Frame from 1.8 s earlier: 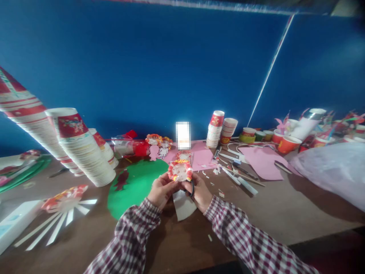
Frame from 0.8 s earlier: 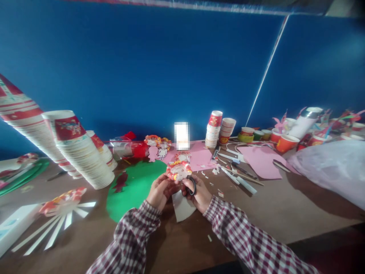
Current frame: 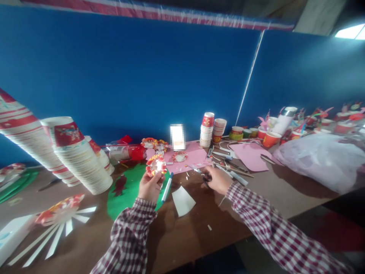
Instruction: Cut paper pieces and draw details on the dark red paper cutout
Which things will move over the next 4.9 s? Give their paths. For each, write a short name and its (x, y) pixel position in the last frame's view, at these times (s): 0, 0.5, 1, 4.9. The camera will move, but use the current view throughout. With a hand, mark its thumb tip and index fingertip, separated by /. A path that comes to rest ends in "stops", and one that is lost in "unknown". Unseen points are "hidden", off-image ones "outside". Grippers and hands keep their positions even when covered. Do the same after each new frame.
round red-and-yellow paper head cutout: (156, 166) (134, 165) (139, 167) (164, 174)
black-handled scissors: (203, 175) (211, 183) (207, 180) hidden
small dark red paper cutout with white back: hidden (156, 186) (156, 186) (176, 184)
left hand: (162, 172)/(156, 171) (139, 170)/(135, 171) (141, 168)/(142, 168) (165, 178)/(160, 174)
right hand: (202, 184)/(202, 174) (212, 187)/(205, 173) (215, 184)/(210, 179) (183, 177)/(178, 178)

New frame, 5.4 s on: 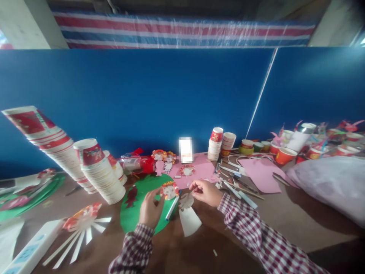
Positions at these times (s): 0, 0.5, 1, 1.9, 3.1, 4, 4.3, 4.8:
small dark red paper cutout with white back: (186, 200) (189, 203) (189, 197) (194, 202) (195, 202) (203, 205) (228, 222) (218, 211)
white and light blue glue tube: (248, 200) (248, 200) (248, 200) (248, 200) (248, 200) (247, 198) (235, 212) (237, 210)
left hand: (167, 198)/(164, 189) (191, 198)/(192, 199) (189, 192)/(188, 195) (194, 197)/(193, 200) (196, 198)/(193, 197) (204, 204)/(201, 203) (227, 219)/(225, 220) (216, 205)/(213, 207)
right hand: (194, 194)/(190, 191) (195, 195)/(190, 190) (203, 182)/(201, 181) (199, 208)/(198, 211) (214, 202)/(210, 202) (250, 201)/(243, 198) (242, 217)/(233, 211) (242, 214)/(235, 211)

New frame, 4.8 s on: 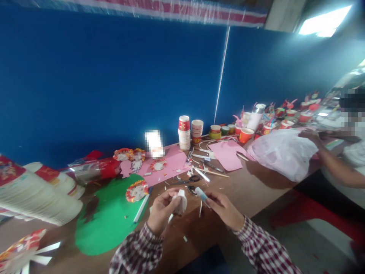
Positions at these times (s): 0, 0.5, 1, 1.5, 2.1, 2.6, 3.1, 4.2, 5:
round red-and-yellow paper head cutout: (137, 191) (137, 191) (137, 191) (137, 191) (137, 191) (137, 192) (152, 190) (175, 201) (179, 207)
small dark red paper cutout with white back: (181, 202) (178, 198) (169, 206) (182, 210) (179, 213) (179, 213) (179, 213) (179, 213) hidden
white and light blue glue tube: (201, 195) (202, 198) (201, 198) (199, 195) (198, 195) (197, 196) (192, 198) (196, 193) (191, 200)
left hand: (179, 196)/(178, 199) (179, 195)/(179, 193) (172, 199)/(174, 192) (181, 216)/(185, 210) (152, 203)/(156, 197) (140, 198)/(133, 185) (146, 191)/(150, 192) (175, 202)/(169, 196) (185, 208)/(183, 199)
right hand: (204, 198)/(200, 197) (206, 202)/(202, 199) (202, 199)/(200, 196) (198, 195)/(197, 194) (198, 195)/(196, 195) (196, 197)/(196, 195) (191, 197)/(189, 193) (196, 194)/(193, 191) (191, 202)/(189, 197)

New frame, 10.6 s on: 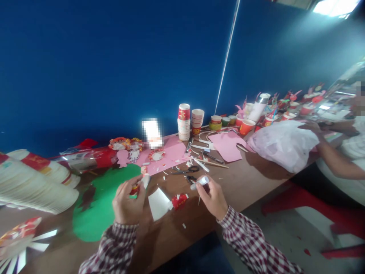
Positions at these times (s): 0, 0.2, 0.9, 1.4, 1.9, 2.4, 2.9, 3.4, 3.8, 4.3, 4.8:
round red-and-yellow paper head cutout: (140, 183) (134, 177) (137, 187) stops
small dark red paper cutout with white back: (180, 200) (180, 200) (180, 200) (181, 197) (181, 195) stops
white and light blue glue tube: (200, 183) (199, 183) (198, 185) (200, 184) (196, 182) (184, 180) (181, 180) stops
left hand: (142, 184)/(141, 176) (135, 184)/(139, 174) (159, 207)/(155, 189) (177, 202)/(181, 194) (176, 202)/(182, 195) (180, 203)/(183, 202) (179, 205)/(183, 203) stops
right hand: (199, 183)/(198, 183) (199, 183)/(198, 184) (196, 185)/(196, 186) (199, 184)/(199, 184) (194, 184)/(194, 184) (184, 181)/(185, 181) (181, 183)/(182, 181) stops

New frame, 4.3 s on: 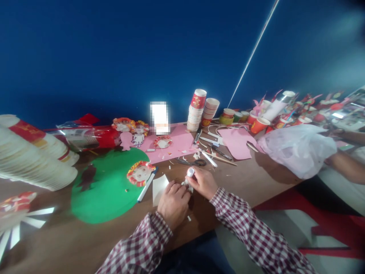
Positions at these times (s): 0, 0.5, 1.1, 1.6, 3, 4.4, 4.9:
round red-and-yellow paper head cutout: (141, 174) (141, 174) (141, 174) (141, 174) (141, 174) (149, 171) (161, 174)
small dark red paper cutout with white back: (188, 186) (188, 185) (187, 186) (187, 186) (186, 189) (179, 184) (174, 183)
white and light blue glue tube: (190, 174) (191, 175) (189, 175) (191, 174) (211, 160) (221, 161) (221, 161)
left hand: (186, 200)/(190, 195) (186, 200)/(190, 195) (186, 200)/(189, 195) (186, 199)/(190, 194) (186, 199)/(191, 197) (155, 172)/(150, 170) (169, 174)/(166, 171)
right hand: (187, 176)/(188, 174) (188, 176)/(189, 174) (187, 176)/(188, 175) (189, 176)/(189, 174) (211, 168)/(214, 159) (179, 182)/(178, 182) (174, 184)/(172, 182)

